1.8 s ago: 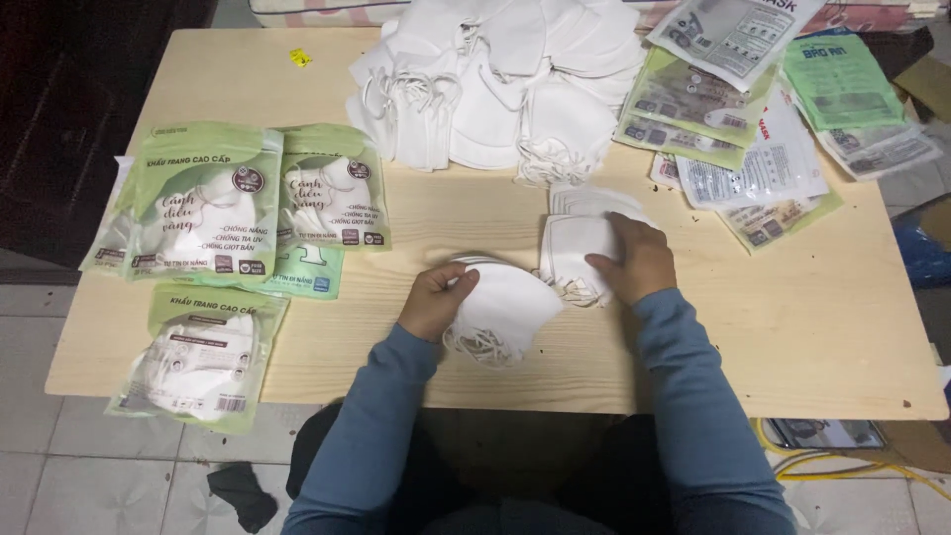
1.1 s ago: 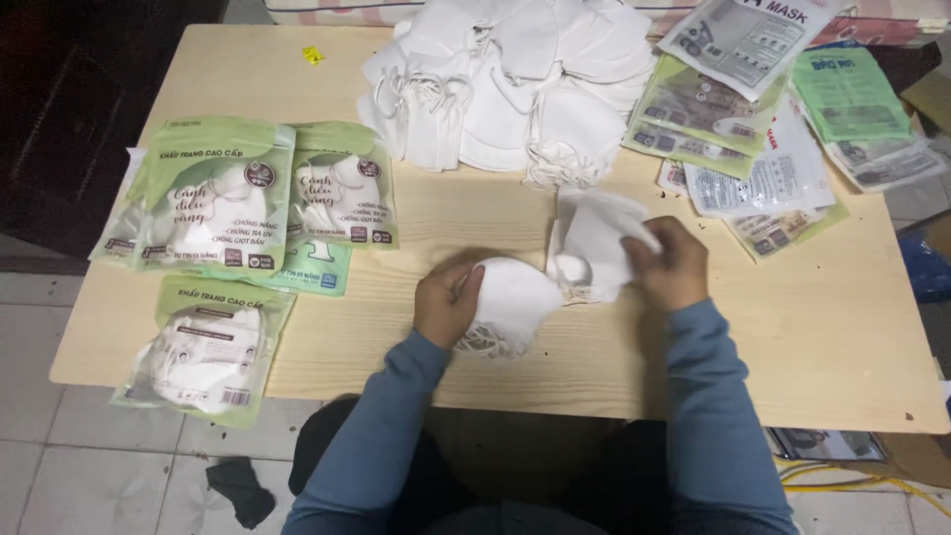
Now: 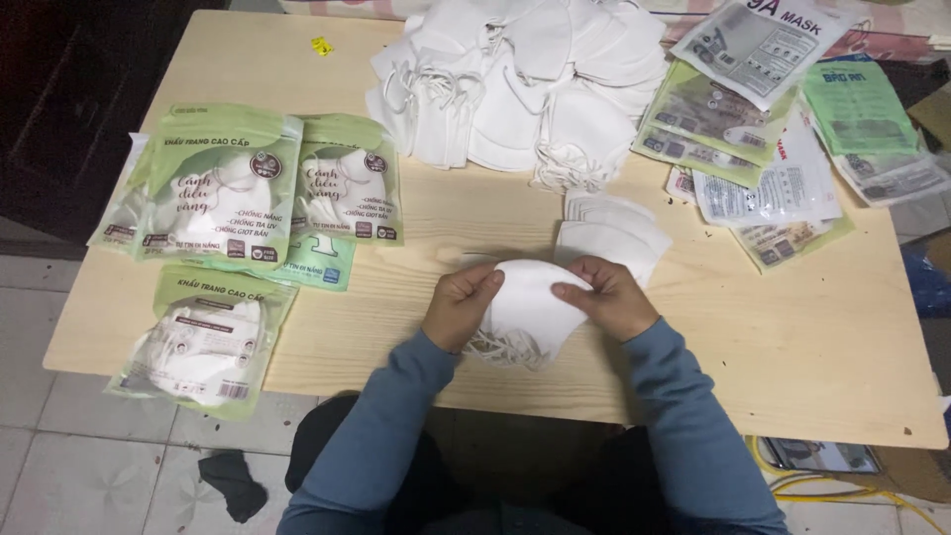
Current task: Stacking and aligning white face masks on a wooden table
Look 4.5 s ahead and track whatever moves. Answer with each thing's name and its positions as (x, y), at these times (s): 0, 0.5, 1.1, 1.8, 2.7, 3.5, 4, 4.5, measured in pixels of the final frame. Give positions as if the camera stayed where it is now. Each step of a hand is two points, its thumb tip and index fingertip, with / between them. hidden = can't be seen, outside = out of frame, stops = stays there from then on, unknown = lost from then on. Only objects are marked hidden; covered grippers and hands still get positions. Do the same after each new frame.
stack of white face masks: (523, 309) (518, 307) (508, 305) (517, 295) (505, 305) (502, 287) (518, 304) (509, 306)
white face mask: (603, 247) (594, 257) (606, 264) (521, 285) hidden hidden hidden hidden
white face mask: hidden hidden hidden (594, 248) (537, 294) (506, 277) hidden hidden
white face mask: hidden hidden hidden hidden (609, 234) (609, 234) (618, 239) (529, 288)
left hand: (499, 274)/(510, 267) (487, 266)/(498, 265) (484, 268)/(495, 267) (477, 256)/(485, 244) (487, 265)/(498, 256) (462, 251)/(473, 237) (486, 270)/(491, 261) (482, 259)/(491, 247)
right hand: (556, 287)/(562, 281) (607, 265)/(630, 224) (633, 246)/(642, 237) (593, 250)/(613, 231) (555, 279)/(561, 275) (620, 248)/(654, 206) (628, 245)/(648, 227) (537, 284)/(552, 262)

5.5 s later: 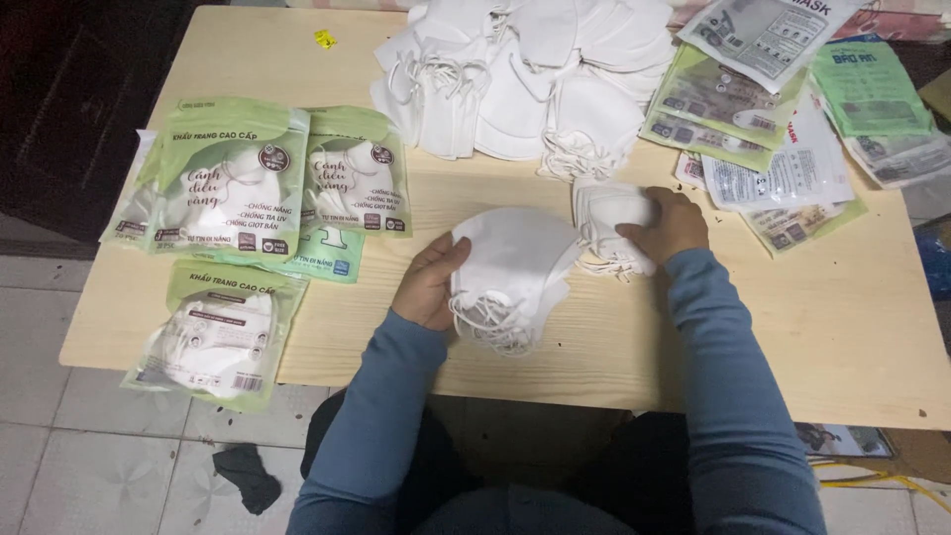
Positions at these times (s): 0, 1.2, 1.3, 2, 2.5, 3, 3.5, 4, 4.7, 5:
stack of white face masks: (510, 270) (521, 294) (513, 298) (513, 305) (515, 306) (510, 304) (515, 304) (523, 286) (516, 295) (519, 298)
white face mask: (615, 220) (622, 234) (587, 256) (519, 297) (522, 298) (540, 279) (537, 296) (528, 277) hidden hidden
white face mask: hidden hidden hidden (617, 215) (617, 215) (617, 215) (617, 215) (617, 215) (602, 240) (610, 241)
left hand: (468, 242)/(478, 230) (500, 262)/(511, 249) (495, 253)/(506, 243) (493, 252)/(502, 256) (500, 251)/(505, 265) (493, 256)/(501, 263) (497, 260)/(510, 259) (468, 253)/(477, 249) (487, 256)/(497, 250) (490, 258)/(501, 252)
right hand: (617, 227)/(651, 193) (643, 219)/(652, 197) (609, 237)/(614, 215) (538, 278)/(547, 263) (525, 284)/(533, 260) (565, 259)/(573, 245) (545, 274)/(554, 250) (610, 224)/(628, 202) (615, 244)/(637, 228) (639, 226)/(649, 217)

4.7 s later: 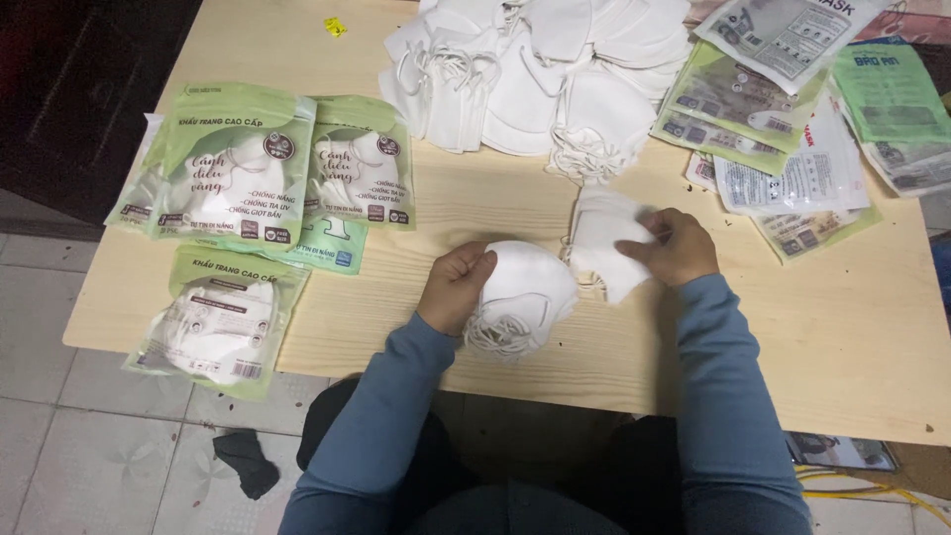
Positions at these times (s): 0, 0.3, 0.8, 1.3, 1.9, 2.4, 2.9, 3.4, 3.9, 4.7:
white face mask: (609, 241) (617, 241) (539, 284) (533, 279) hidden hidden hidden hidden hidden hidden
white face mask: hidden hidden (608, 221) (608, 221) (605, 229) (616, 224) (548, 281) (520, 280) (571, 262) (534, 286)
right hand: (622, 244)/(645, 229) (647, 227)/(658, 218) (566, 262)/(579, 255) (605, 228)/(620, 213) (607, 247)/(649, 207) (620, 227)/(644, 206) (566, 276)/(568, 254) (531, 282)/(551, 266) (574, 253)/(590, 235) (622, 230)/(663, 191)

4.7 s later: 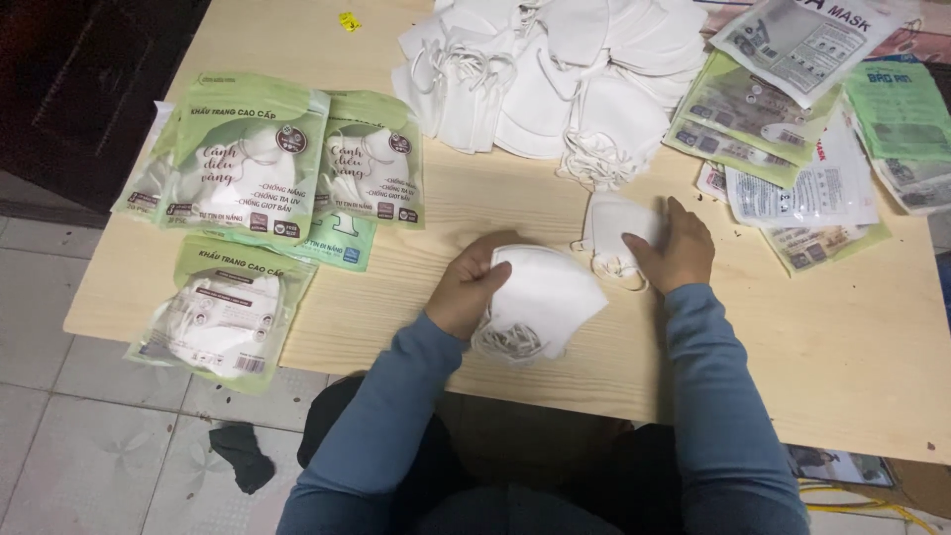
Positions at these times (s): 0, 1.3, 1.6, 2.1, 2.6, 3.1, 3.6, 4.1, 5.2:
stack of white face masks: (541, 299) (522, 306) (534, 301) (534, 290) (526, 293) (524, 292) (513, 290) (519, 272) (582, 220)
white face mask: (618, 230) (557, 284) (539, 290) hidden hidden hidden hidden hidden hidden
white face mask: hidden (627, 219) (627, 219) (617, 220) (532, 273) (527, 275) (509, 248) (441, 209) (482, 237)
left hand: (512, 259)/(517, 236) (505, 239)/(520, 258) (509, 258)/(515, 259) (498, 249)/(511, 248) (497, 241)/(516, 245) (489, 243)/(512, 252) (471, 228)/(478, 238) (394, 210)/(408, 200) (439, 220)/(451, 208)
right hand: (630, 236)/(672, 200) (572, 275)/(577, 262) (592, 247)/(598, 236) (623, 244)/(626, 237) (569, 274)/(571, 266) (551, 288)/(548, 282) (542, 277)/(562, 237) (512, 281)/(542, 206) (543, 311)/(552, 254)

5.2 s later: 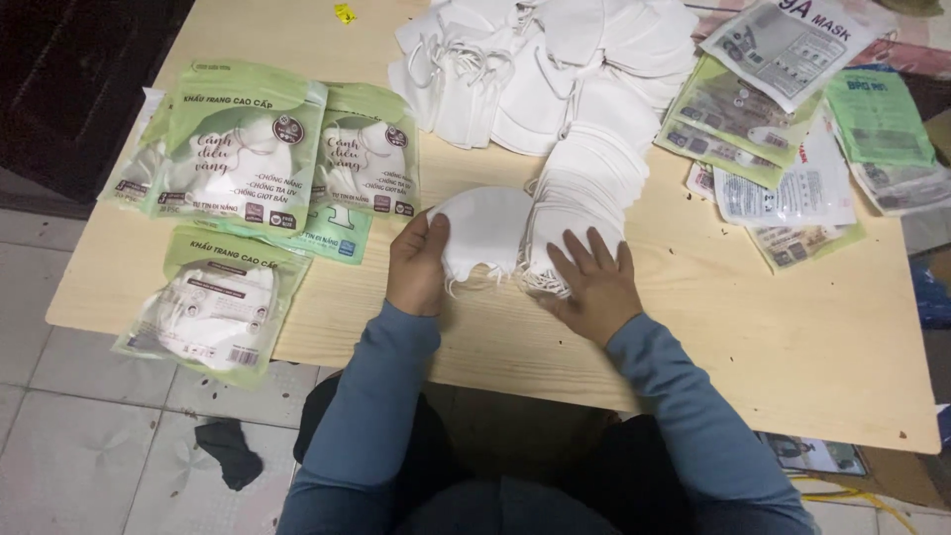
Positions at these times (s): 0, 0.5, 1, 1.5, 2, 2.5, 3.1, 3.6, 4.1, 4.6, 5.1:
stack of white face masks: (582, 215) (589, 201) (591, 188) stops
white face mask: (484, 230) (494, 238) (502, 251) (513, 266) (514, 270) (517, 269) (508, 269) (511, 296) (513, 283) (515, 282) (502, 268)
white face mask: hidden hidden (580, 233) (587, 244) (586, 253) (606, 249) (609, 296) (548, 302) (516, 280) hidden hidden
left hand: (441, 214)/(452, 201) (450, 219)/(461, 207) (471, 230)/(482, 222) (489, 240)/(500, 239) (493, 242)/(506, 232) (486, 239)/(499, 229) (487, 240)/(498, 228) (509, 256)/(529, 268) (504, 245)/(518, 256) (498, 250)/(510, 259) (483, 234)/(494, 232)
right hand: (539, 305)/(548, 250) (568, 246)/(591, 194) (582, 225)/(602, 191) (621, 221)/(631, 214) (587, 254)/(617, 216) (627, 221)/(635, 215) (606, 260)/(612, 243) (548, 270)/(554, 265) (576, 228)/(602, 207) (593, 240)/(626, 201) (629, 211)/(643, 208)

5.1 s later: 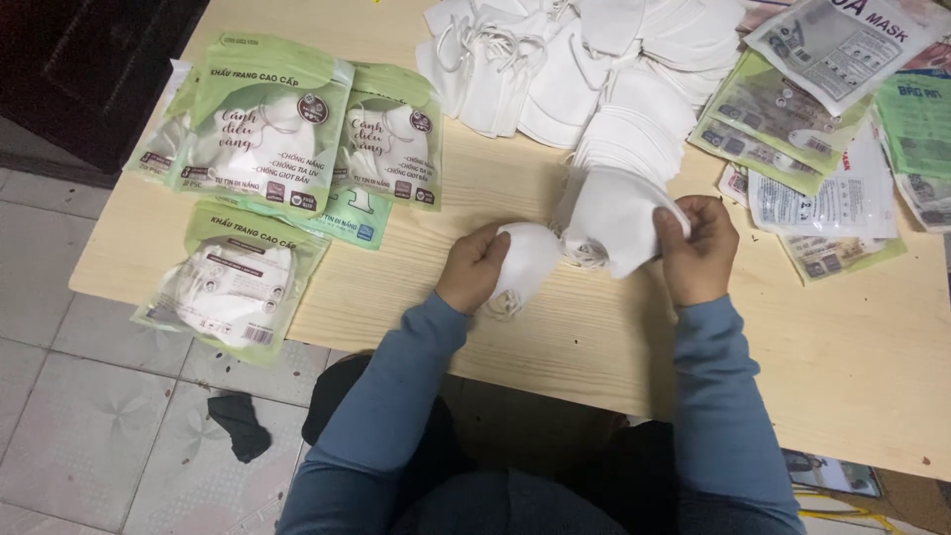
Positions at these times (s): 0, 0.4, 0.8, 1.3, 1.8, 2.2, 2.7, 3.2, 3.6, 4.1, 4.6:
white face mask: (523, 263) (522, 267) (526, 274) (539, 274) (540, 273) (529, 252) (538, 270) (542, 272) (541, 273) (532, 264) (532, 266)
white face mask: (621, 218) (549, 264) (548, 268) (547, 271) hidden hidden hidden hidden hidden hidden hidden
white face mask: hidden (614, 211) (614, 211) (614, 211) (622, 218) (658, 218) (580, 267) (578, 270) hidden hidden hidden
right hand: (659, 212)/(674, 209) (580, 248)/(590, 247) (572, 250)/(582, 252) (618, 235)/(649, 200) (630, 231)/(644, 222) (666, 211)/(672, 210) (580, 253)/(586, 247) (628, 224)/(652, 204) (625, 235)/(659, 197) (670, 211)/(679, 207) (621, 241)/(643, 214)

